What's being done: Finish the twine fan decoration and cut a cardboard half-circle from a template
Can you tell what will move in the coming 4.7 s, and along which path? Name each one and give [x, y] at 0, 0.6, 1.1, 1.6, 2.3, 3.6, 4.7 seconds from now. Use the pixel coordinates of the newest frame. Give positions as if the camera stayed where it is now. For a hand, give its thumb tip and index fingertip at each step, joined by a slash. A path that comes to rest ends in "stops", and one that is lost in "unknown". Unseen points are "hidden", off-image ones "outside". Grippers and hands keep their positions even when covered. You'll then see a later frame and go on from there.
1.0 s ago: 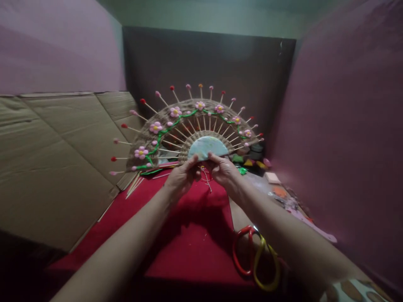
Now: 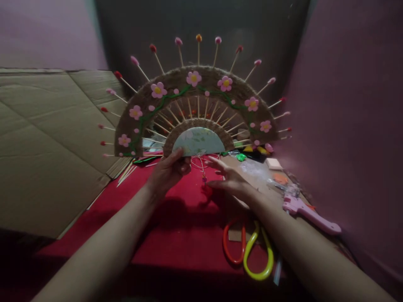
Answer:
twine fan with pink flowers: [196, 113] [192, 111] [188, 98] [198, 68] [200, 95] [224, 115] [230, 112]
left hand: [184, 149]/[186, 152] [180, 147]/[183, 150] [177, 127]/[178, 132] [185, 109]/[186, 114] [188, 118]/[187, 126] unknown
right hand: [210, 185]/[206, 160] [206, 193]/[202, 192] [211, 183]/[209, 181] [213, 178]/[214, 179] [213, 181]/[211, 180] [245, 147]/[239, 149] [247, 145]/[246, 141]

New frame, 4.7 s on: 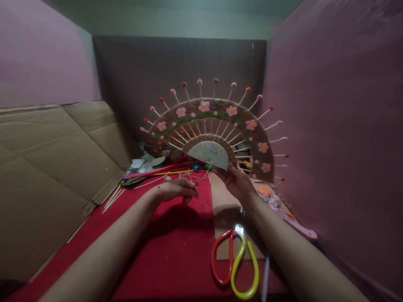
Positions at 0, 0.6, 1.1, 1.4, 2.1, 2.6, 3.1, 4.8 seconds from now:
twine fan with pink flowers: [211, 136] [213, 146] [206, 147] [193, 152] [181, 150] [184, 155] [182, 160] [203, 141]
left hand: [198, 195]/[198, 200] [171, 216]/[175, 215] [177, 181]/[181, 174] [184, 179]/[185, 183] [176, 174]/[179, 176] [180, 176]/[184, 177] [184, 181]/[187, 190] [187, 188]/[188, 186]
right hand: [228, 164]/[227, 160] [227, 167]/[228, 162] [223, 170]/[222, 166] [216, 176]/[212, 171] [207, 187]/[201, 190] [213, 165]/[209, 159] [201, 134]/[195, 131] [214, 112]/[212, 109]

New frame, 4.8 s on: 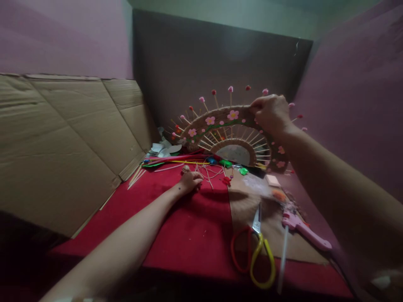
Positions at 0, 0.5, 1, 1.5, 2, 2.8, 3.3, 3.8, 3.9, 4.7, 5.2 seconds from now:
twine fan with pink flowers: [233, 137] [227, 143] [221, 128] [216, 115] [203, 117] [201, 129] [201, 129] [202, 129] [202, 129] [198, 139] [199, 139]
left hand: [205, 178]/[205, 177] [205, 183]/[205, 180] [206, 183]/[205, 180] [206, 182]/[205, 180] [201, 184]/[206, 184] [197, 148]/[197, 142] [200, 151]/[197, 146] [202, 149]/[200, 146] [201, 150]/[198, 147] [198, 156]/[197, 150] [197, 153]/[193, 145]

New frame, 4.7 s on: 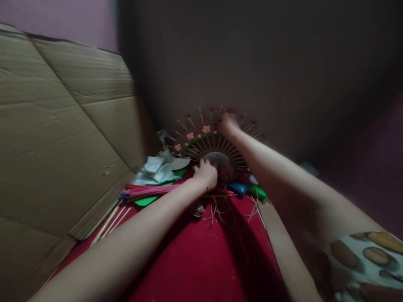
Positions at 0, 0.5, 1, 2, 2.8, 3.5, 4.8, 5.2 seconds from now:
left hand: [217, 178]/[215, 167] [216, 173]/[209, 158] [206, 175]/[204, 158] [243, 265]/[245, 263] [247, 260]/[245, 258] [248, 262]/[247, 259] [251, 265]/[247, 262] [251, 266]/[248, 263]
right hand: [217, 122]/[218, 124] [235, 120]/[229, 120] [262, 166]/[256, 166] [335, 282]/[317, 274] [318, 280]/[316, 281] [316, 280]/[317, 295] outside/[394, 222] outside

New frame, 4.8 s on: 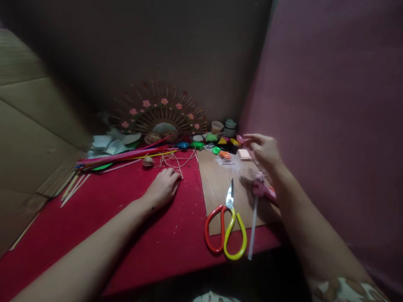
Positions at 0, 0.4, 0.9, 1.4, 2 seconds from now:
left hand: [180, 180]/[181, 182] [180, 180]/[181, 182] [157, 168]/[160, 167] [117, 157]/[114, 156] [96, 229]/[105, 229]
right hand: [248, 144]/[242, 137] [245, 161]/[238, 154] [240, 166]/[235, 160] [234, 168]/[232, 163] [235, 169]/[234, 164]

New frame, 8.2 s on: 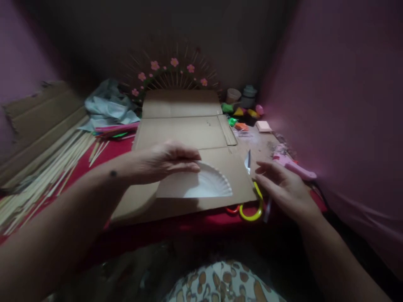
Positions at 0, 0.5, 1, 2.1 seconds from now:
white paper half-circle template: [195, 182] [223, 186] stops
left hand: [186, 151]/[186, 147] [223, 173]/[227, 169] [231, 212]/[233, 182] [219, 201]/[228, 184]
right hand: [255, 174]/[255, 164] [251, 181]/[245, 165] [252, 181]/[247, 169] [254, 179]/[252, 173]

